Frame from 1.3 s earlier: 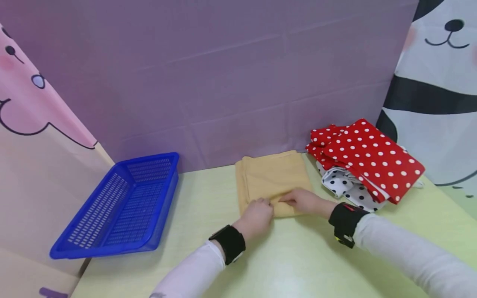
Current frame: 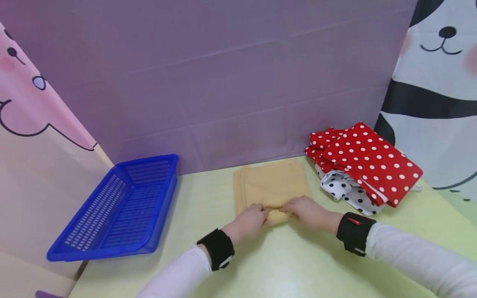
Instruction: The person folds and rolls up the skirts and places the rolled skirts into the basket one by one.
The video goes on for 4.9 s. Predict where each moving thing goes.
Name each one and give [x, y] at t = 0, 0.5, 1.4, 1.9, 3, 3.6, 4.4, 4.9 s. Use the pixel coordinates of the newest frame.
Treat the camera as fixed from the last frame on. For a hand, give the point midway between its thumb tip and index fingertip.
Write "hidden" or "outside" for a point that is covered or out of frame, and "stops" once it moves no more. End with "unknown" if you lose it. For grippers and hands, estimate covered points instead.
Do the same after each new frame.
pale yellow skirt: [271, 192] [273, 195] [267, 201] [269, 199] [273, 201] [273, 201] stops
left hand: [271, 216] [272, 214] [268, 219] [266, 217] [270, 217] [270, 210] [261, 214] [266, 213]

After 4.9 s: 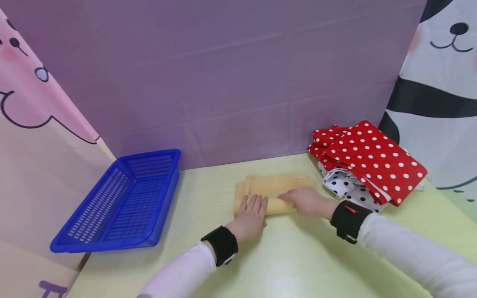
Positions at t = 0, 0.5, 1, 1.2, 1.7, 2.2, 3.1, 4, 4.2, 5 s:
pale yellow skirt: [275, 195] [275, 196] [275, 197] [276, 199] [276, 200] [276, 202] [275, 204] [275, 203] [275, 205] [278, 208]
left hand: [268, 210] [268, 200] [268, 200] [268, 203] [267, 206] [268, 212] [269, 199] [269, 206] stops

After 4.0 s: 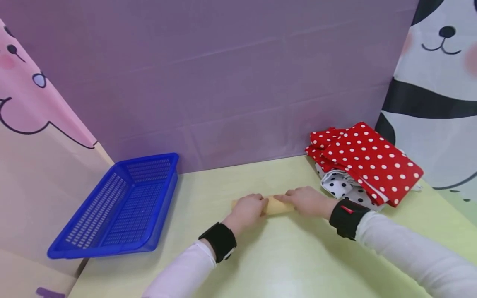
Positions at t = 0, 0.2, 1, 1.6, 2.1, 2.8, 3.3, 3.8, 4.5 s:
pale yellow skirt: [274, 205] [274, 207] [276, 210] [277, 212] [277, 209] [278, 210] [277, 214] [274, 217] [268, 217]
left hand: [267, 208] [267, 210] [271, 209] [272, 214] [272, 211] [275, 214] [277, 215] [288, 216] [279, 214]
right hand: [286, 202] [287, 203] [292, 209] [294, 213] [290, 211] [282, 206] [281, 203] [272, 199] [265, 200]

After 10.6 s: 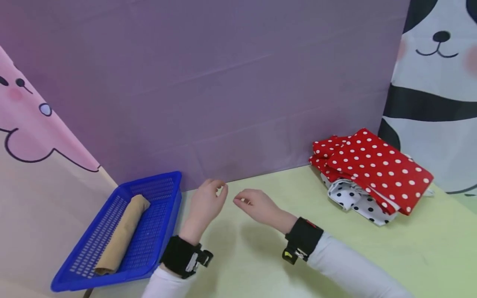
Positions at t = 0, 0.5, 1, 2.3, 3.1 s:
left hand: [227, 185] [265, 187] [281, 188] [334, 171] unknown
right hand: [235, 202] [282, 195] [334, 191] [378, 190] unknown

